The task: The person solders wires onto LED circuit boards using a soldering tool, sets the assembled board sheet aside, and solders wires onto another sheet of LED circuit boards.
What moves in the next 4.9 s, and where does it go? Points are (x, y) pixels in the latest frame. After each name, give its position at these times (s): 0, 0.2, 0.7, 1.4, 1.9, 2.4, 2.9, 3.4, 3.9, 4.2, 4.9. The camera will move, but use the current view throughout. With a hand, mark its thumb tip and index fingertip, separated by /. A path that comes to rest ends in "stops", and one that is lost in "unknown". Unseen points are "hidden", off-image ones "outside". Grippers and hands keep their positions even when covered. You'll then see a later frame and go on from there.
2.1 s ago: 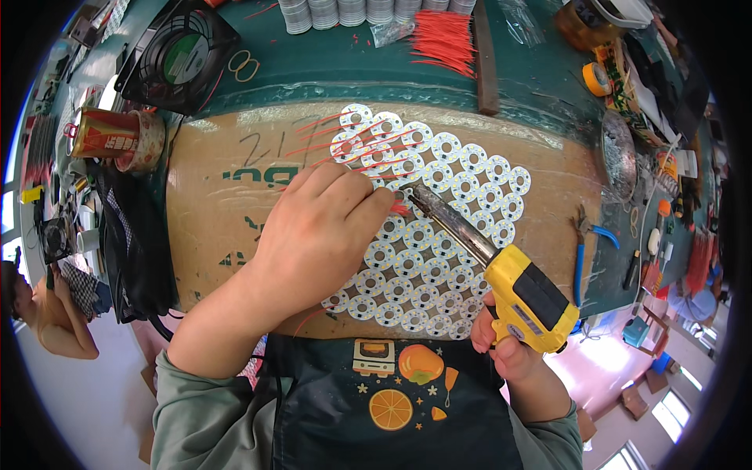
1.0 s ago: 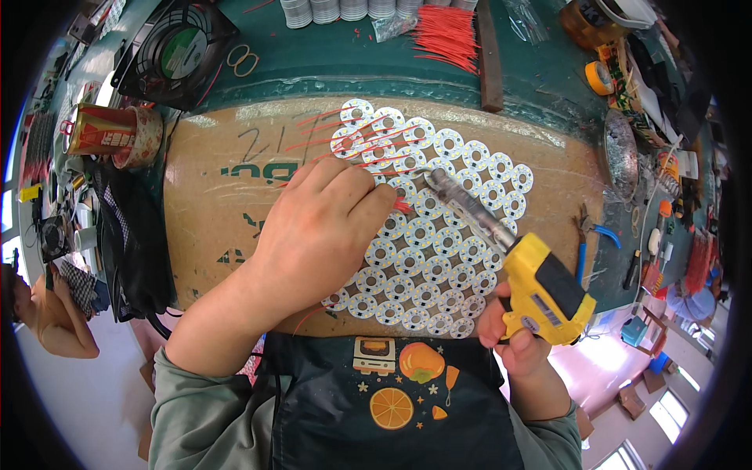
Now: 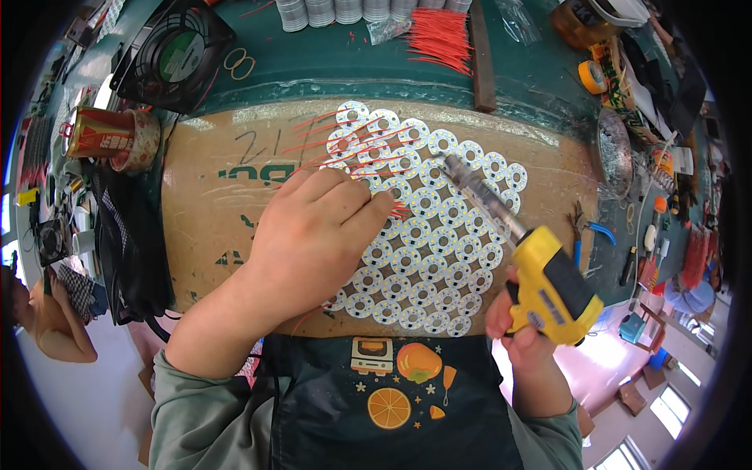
yellow soldering gun: (543, 270) (520, 293) (522, 299) (518, 294) (521, 297) (515, 297) (515, 297) (520, 300) (522, 293) (525, 300) (503, 317)
small bunch of red wires: (398, 209) (399, 210) (402, 214) (401, 212) (401, 212) (401, 213) (401, 213) (402, 213) (393, 220) (345, 234) (375, 235)
left hand: (354, 223)/(384, 201) (359, 225)/(387, 200) (362, 225)/(387, 207) (362, 227)/(385, 210) (368, 229)/(384, 209) (374, 229)/(383, 211) (374, 228)/(383, 209) (364, 226)/(387, 208) (363, 234)/(374, 213) (315, 258)/(334, 225) (340, 247)/(361, 223)
right hand: (518, 340)/(507, 278) (499, 352)/(489, 328) (494, 355)/(485, 323) (495, 359)/(482, 305) (496, 365)/(483, 302) (488, 362)/(479, 307) (489, 363)/(482, 303) (492, 354)/(485, 326) (498, 361)/(486, 285) (499, 358)/(488, 311) (471, 366)/(473, 348)

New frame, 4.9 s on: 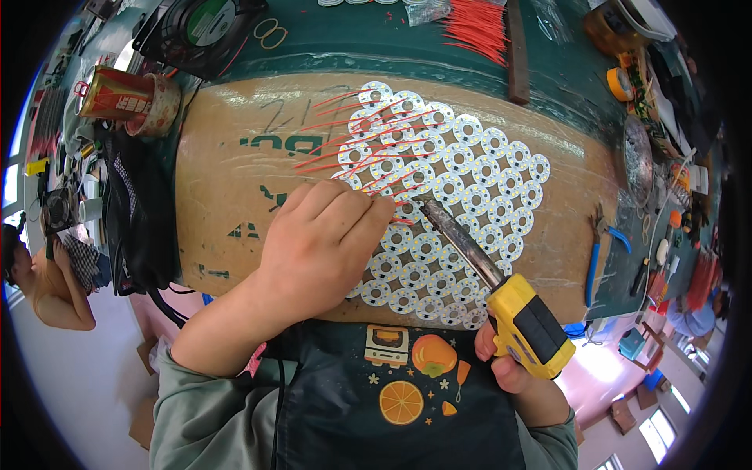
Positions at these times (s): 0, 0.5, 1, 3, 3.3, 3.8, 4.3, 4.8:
yellow soldering gun: (519, 314) (523, 313) (524, 309) (520, 305) (520, 304) (532, 304) (523, 316) (523, 322)
small bunch of red wires: (399, 216) (402, 217) (406, 221) (406, 222) (408, 222) (400, 222) (404, 239) (409, 237)
left hand: (361, 227)/(386, 203) (364, 232)/(388, 204) (363, 234)/(392, 207) (366, 226)/(392, 205) (373, 228)/(393, 205) (366, 231)/(390, 205) (366, 251)/(394, 223) (368, 238)/(396, 219)
right hand: (484, 361)/(486, 343) (488, 360)/(490, 346) (487, 361)/(488, 333) (482, 353)/(485, 338) (484, 353)/(484, 338) (500, 368)/(495, 317) (492, 382)/(485, 304) (491, 368)/(493, 354)

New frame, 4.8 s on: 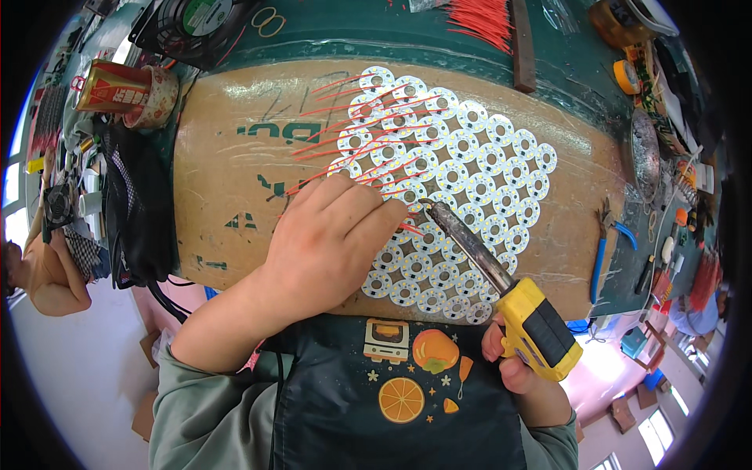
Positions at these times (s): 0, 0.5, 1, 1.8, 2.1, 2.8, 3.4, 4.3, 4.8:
yellow soldering gun: (526, 317) (523, 313) (533, 315) (526, 296) (543, 277) (508, 310) (500, 303) (510, 302) (507, 311)
sheet of round white LED boards: (442, 193) (442, 193) (442, 193) (400, 195) (413, 171) (405, 164) stops
small bunch of red wires: (409, 227) (407, 226) (408, 224) (374, 212) (419, 161) (355, 217) (359, 215) (358, 218) (367, 228)
left hand: (367, 228)/(395, 209) (365, 226)/(393, 208) (369, 227)/(394, 206) (339, 222)/(362, 190) (382, 161)/(404, 145) (323, 219)/(339, 202) (327, 227)/(343, 198) (326, 225)/(341, 201) (334, 235)/(353, 210)
right hand: (493, 364)/(495, 349) (489, 358)/(492, 344) (504, 373)/(494, 311) (503, 373)/(477, 283) (522, 353)/(492, 267) (476, 368)/(473, 341) (460, 356)/(467, 340) (472, 358)/(473, 335) (471, 360)/(477, 347)

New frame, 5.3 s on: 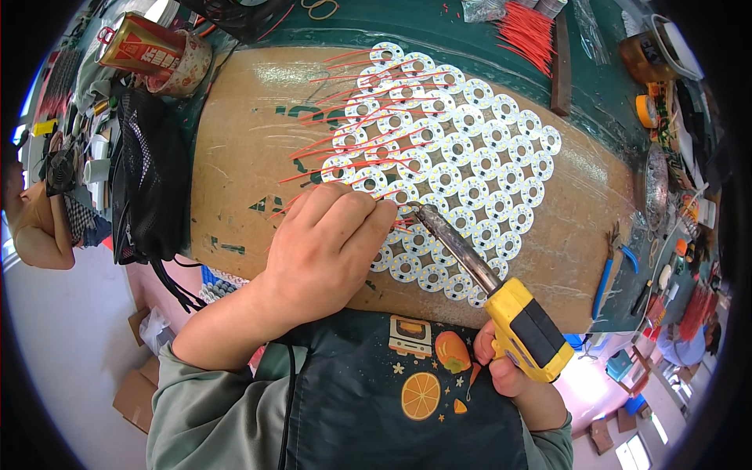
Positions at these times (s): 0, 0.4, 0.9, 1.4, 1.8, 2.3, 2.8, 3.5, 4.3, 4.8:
yellow soldering gun: (517, 318) (528, 317) (530, 317) (519, 324) (515, 324) (514, 321) (533, 312) (622, 248) (559, 313) (527, 330)
small bunch of red wires: (401, 224) (401, 225) (365, 218) (384, 225) (382, 224) (382, 222) (382, 224) (362, 214) (404, 219) (400, 221)
left hand: (363, 230)/(388, 206) (364, 230)/(388, 205) (346, 243)/(366, 208) (350, 244)/(370, 228) (351, 246)/(374, 225) (353, 248)/(371, 224) (352, 245)/(372, 225) (342, 221)/(352, 207) (362, 238)/(391, 220) (366, 244)/(389, 224)
right hand: (478, 362)/(482, 353) (485, 377)/(488, 320) (493, 381)/(489, 309) (481, 371)/(487, 350) (479, 368)/(486, 360) (477, 367)/(482, 357) (511, 374)/(493, 305) (588, 286)/(593, 235) (520, 359)/(522, 317) (488, 373)/(490, 360)

